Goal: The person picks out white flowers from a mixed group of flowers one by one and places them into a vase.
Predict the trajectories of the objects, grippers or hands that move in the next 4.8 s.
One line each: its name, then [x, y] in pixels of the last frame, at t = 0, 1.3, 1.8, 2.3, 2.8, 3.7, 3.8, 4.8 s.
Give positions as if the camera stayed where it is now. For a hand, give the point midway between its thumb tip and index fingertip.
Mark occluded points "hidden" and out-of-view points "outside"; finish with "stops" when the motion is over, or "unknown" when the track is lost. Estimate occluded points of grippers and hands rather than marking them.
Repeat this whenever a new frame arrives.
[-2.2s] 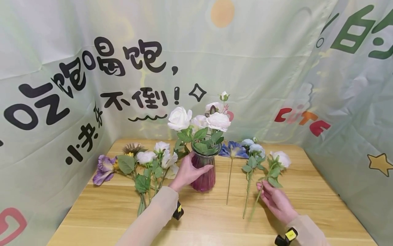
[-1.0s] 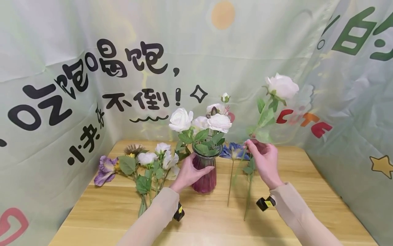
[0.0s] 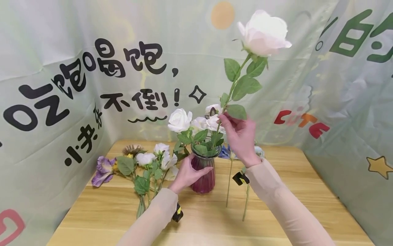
white rose with leafy stem: [242, 72] [200, 117] stops
purple ribbed glass vase: [203, 172] [202, 173] [203, 174] [205, 173] [212, 172] stops
left hand: [211, 161] [212, 160] [212, 161] [215, 161] [219, 160] [190, 159] [186, 159] [161, 189]
right hand: [225, 114] [226, 137] [237, 155] [245, 165] [249, 168] [243, 179] [242, 179] [236, 180]

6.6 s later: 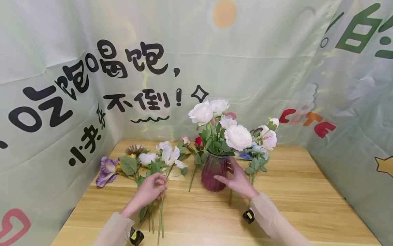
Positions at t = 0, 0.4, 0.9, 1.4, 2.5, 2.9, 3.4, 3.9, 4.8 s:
white iris with thin stem: [171, 159] [168, 148] [161, 129] [166, 106] [212, 85] [216, 94] [218, 113] [212, 141] [213, 143]
left hand: [169, 186] [167, 173] [169, 151] [178, 130] [212, 118] [215, 123] [216, 132] [209, 143] [181, 166]

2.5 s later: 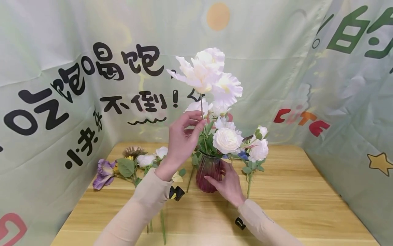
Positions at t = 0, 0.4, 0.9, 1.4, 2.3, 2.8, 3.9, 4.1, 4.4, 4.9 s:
white iris with thin stem: [204, 85] [209, 94] [211, 113] [207, 140] stops
white rose with leafy stem: [161, 154] [161, 154] [161, 154] [161, 154] [161, 154] [161, 154] [161, 154] [161, 154] [161, 154] [158, 165]
left hand: [208, 118] [211, 124] [212, 132] [205, 143] [178, 167] [155, 171] [165, 193] [166, 195] stops

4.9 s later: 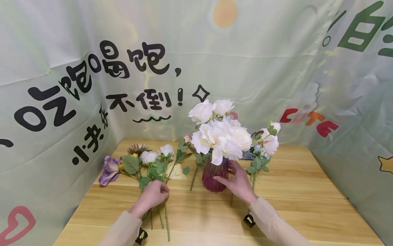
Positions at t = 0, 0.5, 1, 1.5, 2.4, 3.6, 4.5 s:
white rose with leafy stem: [165, 165] [164, 160] [162, 148] [153, 135] [143, 111] [154, 94] [184, 110]
left hand: [172, 194] [168, 186] [165, 174] [164, 161] [166, 143] [189, 123] [204, 133]
right hand: [222, 170] [221, 170] [222, 170] [223, 168] [233, 171] [246, 176] [247, 177]

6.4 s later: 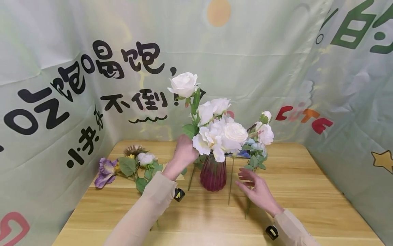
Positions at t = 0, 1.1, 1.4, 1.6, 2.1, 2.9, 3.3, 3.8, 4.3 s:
white rose with leafy stem: hidden [196, 106] [196, 107] [197, 108] [201, 103] [197, 102] [195, 104] [174, 88] [181, 89]
right hand: [242, 178] [242, 178] [241, 178] [241, 179] [241, 179] [220, 158] [226, 145] stops

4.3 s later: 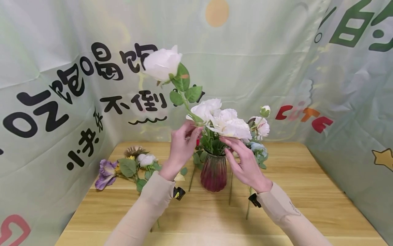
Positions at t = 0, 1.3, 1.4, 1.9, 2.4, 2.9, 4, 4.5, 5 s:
white rose with leafy stem: [179, 90] [185, 132] [185, 132] [186, 131] [199, 138] [196, 140] stops
left hand: [204, 129] [217, 148] [214, 147] [208, 140] [216, 139] [209, 148] [160, 182] [159, 188] [159, 189]
right hand: [226, 145] [236, 148] [236, 148] [241, 150] [246, 155] [234, 168] [188, 190] [183, 197] [183, 198]

